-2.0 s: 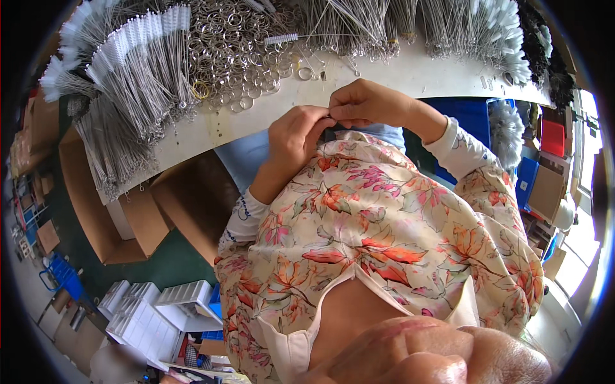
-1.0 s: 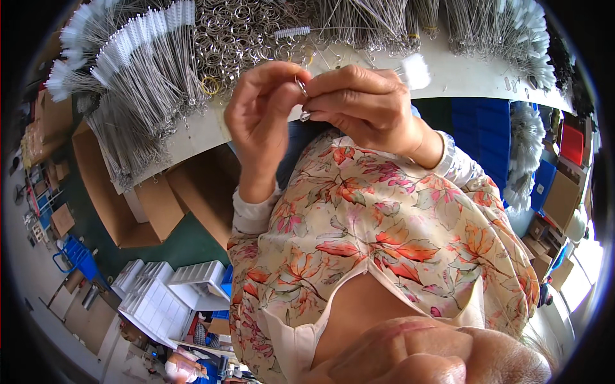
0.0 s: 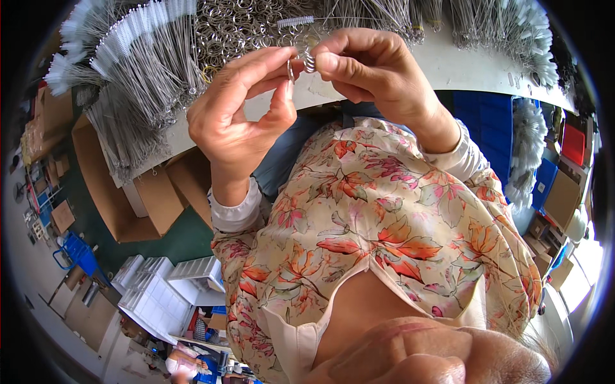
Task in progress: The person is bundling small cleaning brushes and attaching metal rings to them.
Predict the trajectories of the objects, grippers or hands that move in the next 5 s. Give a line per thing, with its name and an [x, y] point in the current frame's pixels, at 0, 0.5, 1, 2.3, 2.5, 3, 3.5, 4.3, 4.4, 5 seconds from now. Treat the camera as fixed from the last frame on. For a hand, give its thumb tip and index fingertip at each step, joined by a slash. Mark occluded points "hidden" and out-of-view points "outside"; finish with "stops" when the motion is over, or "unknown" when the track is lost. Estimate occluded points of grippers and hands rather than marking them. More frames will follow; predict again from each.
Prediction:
bunch of white wire cleaning brushes: [313, 63] [300, 73] [364, 68] stops
metal ring: [290, 71] [287, 63] [291, 94] [291, 94] [291, 94] [291, 94] [291, 94] hidden hidden hidden
bunch of white wire cleaning brushes: hidden hidden hidden hidden hidden [76, 124] [83, 127] [297, 9] [275, 42] [434, 85]
left hand: [287, 76]/[280, 50] [276, 67]/[280, 40] [185, 27]/[174, 35] [126, 115]/[121, 124] [124, 116]/[121, 122] [90, 120]/[86, 120] [91, 130]/[96, 122] outside outside [403, 118]/outside
right hand: [321, 63]/[312, 70] [306, 75]/[303, 74] [323, 51]/[317, 44] outside outside unknown

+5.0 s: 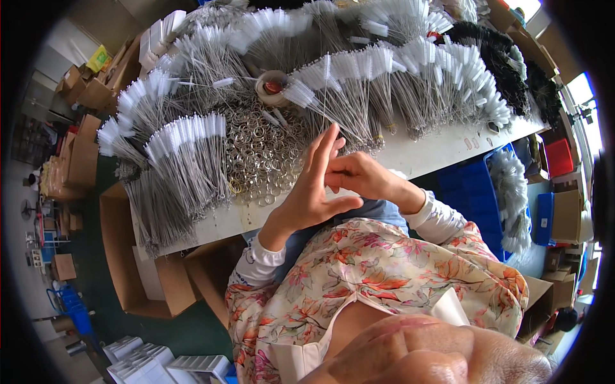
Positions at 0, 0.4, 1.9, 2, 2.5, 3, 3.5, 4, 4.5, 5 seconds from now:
bunch of white wire cleaning brushes: [343, 178] [343, 178] [314, 194] [318, 194] [315, 188] [312, 189] [290, 179] [293, 206] [233, 273] [228, 251]
metal ring: hidden hidden [296, 188] [295, 181] [296, 172] [301, 166] [291, 170] [270, 187] [220, 249] hidden
bunch of white wire cleaning brushes: [384, 177] hidden [320, 199] [322, 195] [305, 171] [308, 180] hidden hidden hidden hidden
left hand: [359, 202]/[329, 129] [332, 194]/[327, 184] [292, 192]/[298, 181] [290, 186]/[292, 169] [294, 177]/[291, 156] [299, 165]/[302, 144] [288, 165]/[286, 166] [250, 181]/[263, 178] [212, 250]/[220, 251] [243, 236]/[239, 232]
right hand: [330, 180]/[326, 182] [355, 188]/[350, 189] [316, 192]/[312, 197] [316, 182]/[311, 189] [310, 165]/[304, 171] [313, 175]/[309, 171] [306, 167]/[302, 169] [286, 199]/[277, 195] [296, 201]/[290, 198] [321, 206]/[317, 203]

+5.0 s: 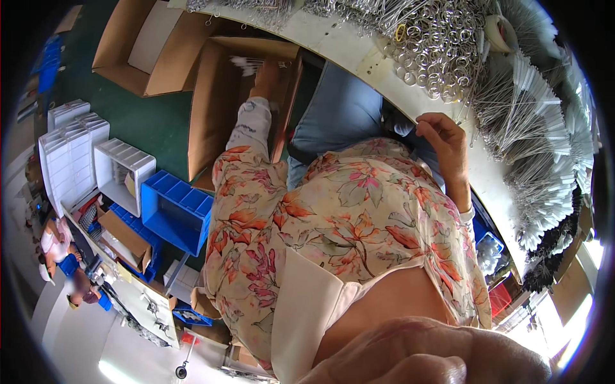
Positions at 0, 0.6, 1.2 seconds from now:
right hand: [422, 128]/[418, 122] [525, 97]/[522, 86] [542, 47]/[539, 50]

